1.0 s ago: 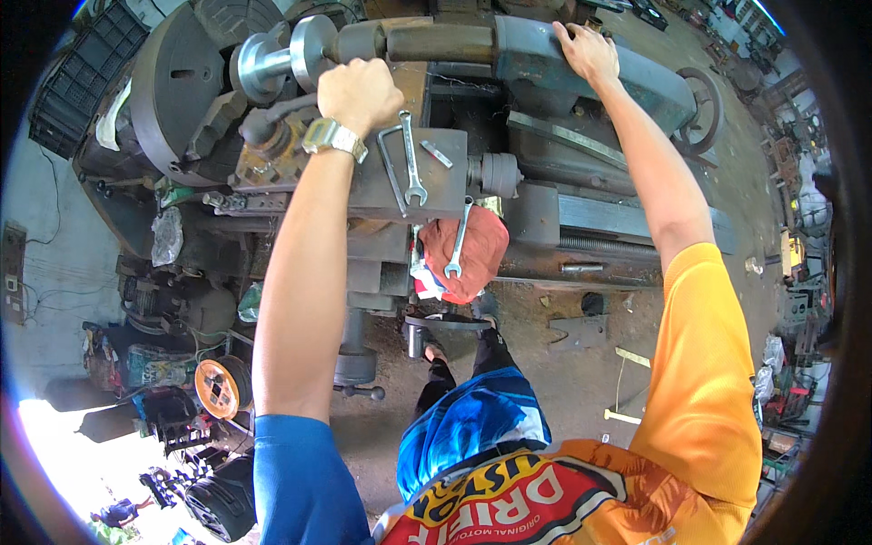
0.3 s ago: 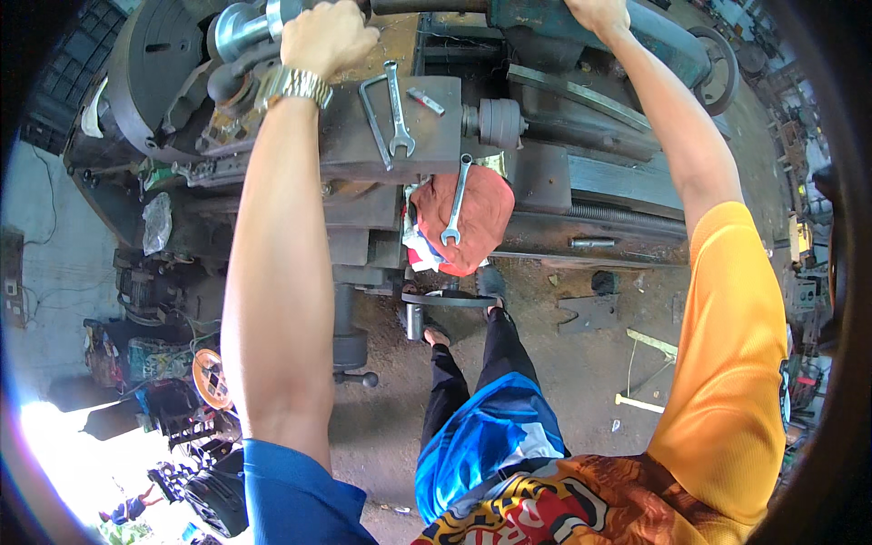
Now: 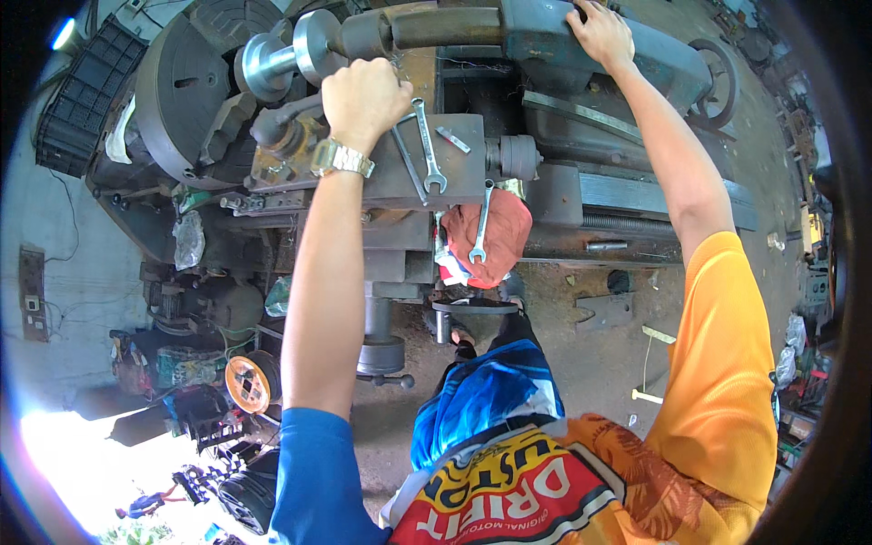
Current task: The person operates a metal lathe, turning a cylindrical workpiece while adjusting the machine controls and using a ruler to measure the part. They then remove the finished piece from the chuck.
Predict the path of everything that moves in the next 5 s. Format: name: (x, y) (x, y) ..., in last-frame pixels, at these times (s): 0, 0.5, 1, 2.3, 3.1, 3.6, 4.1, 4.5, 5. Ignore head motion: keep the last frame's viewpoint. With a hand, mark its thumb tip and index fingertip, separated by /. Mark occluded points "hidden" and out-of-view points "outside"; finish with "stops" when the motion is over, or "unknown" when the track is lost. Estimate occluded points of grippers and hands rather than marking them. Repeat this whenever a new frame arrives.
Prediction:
L-shaped metal hex key: (406, 158) (406, 158) (406, 158) (406, 158) (406, 158) (406, 158) (404, 157) (259, 305) (254, 297)
left hand: (405, 85)/(381, 82) (420, 92)/(406, 85) (241, 227)/(243, 217) (318, 323)/(316, 317) (384, 365)/(357, 355) (388, 358)/(366, 352) (389, 359)/(375, 351) (394, 361)/(380, 353) (398, 363)/(384, 354)
right hand: (573, 11)/(581, 4) (582, 13)/(585, 0) (589, 13)/(589, 1) (505, 143)/(507, 117) (443, 191)/(450, 172) (449, 162)/(446, 143) (471, 142)/(480, 144) (344, 269)/(348, 261) (320, 251)/(325, 246)

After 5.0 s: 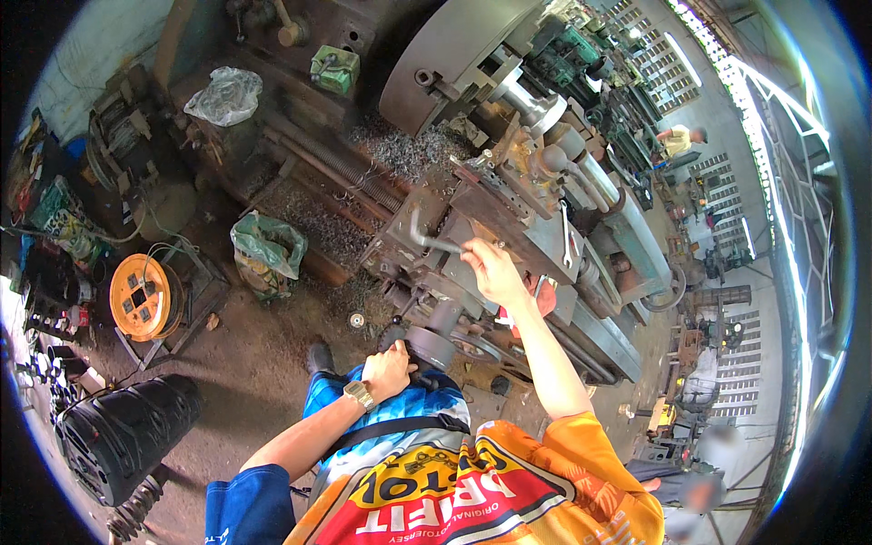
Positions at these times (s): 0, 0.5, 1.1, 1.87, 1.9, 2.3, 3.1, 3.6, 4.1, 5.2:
L-shaped metal hex key: (432, 241) (460, 208) (447, 224) (471, 208) (464, 210) (423, 264) (395, 332) (406, 296) (441, 252) (570, 277)
left hand: (414, 367)/(397, 354) (415, 368)/(396, 354) (413, 369)/(395, 354) (411, 367)/(393, 350) (411, 367)/(393, 350) (411, 366)/(393, 352) (427, 358)/(411, 328) (415, 362)/(395, 345) (403, 362)/(385, 339) (378, 351)/(368, 336)
right hand: (471, 244)/(473, 243) (474, 239)/(475, 238) (467, 247)/(470, 248) (463, 251)/(467, 250) (463, 248)/(468, 248) (465, 246)/(469, 248) (427, 323)/(434, 328) (429, 308)/(430, 304) (470, 247)/(473, 248) (535, 289)/(541, 285)

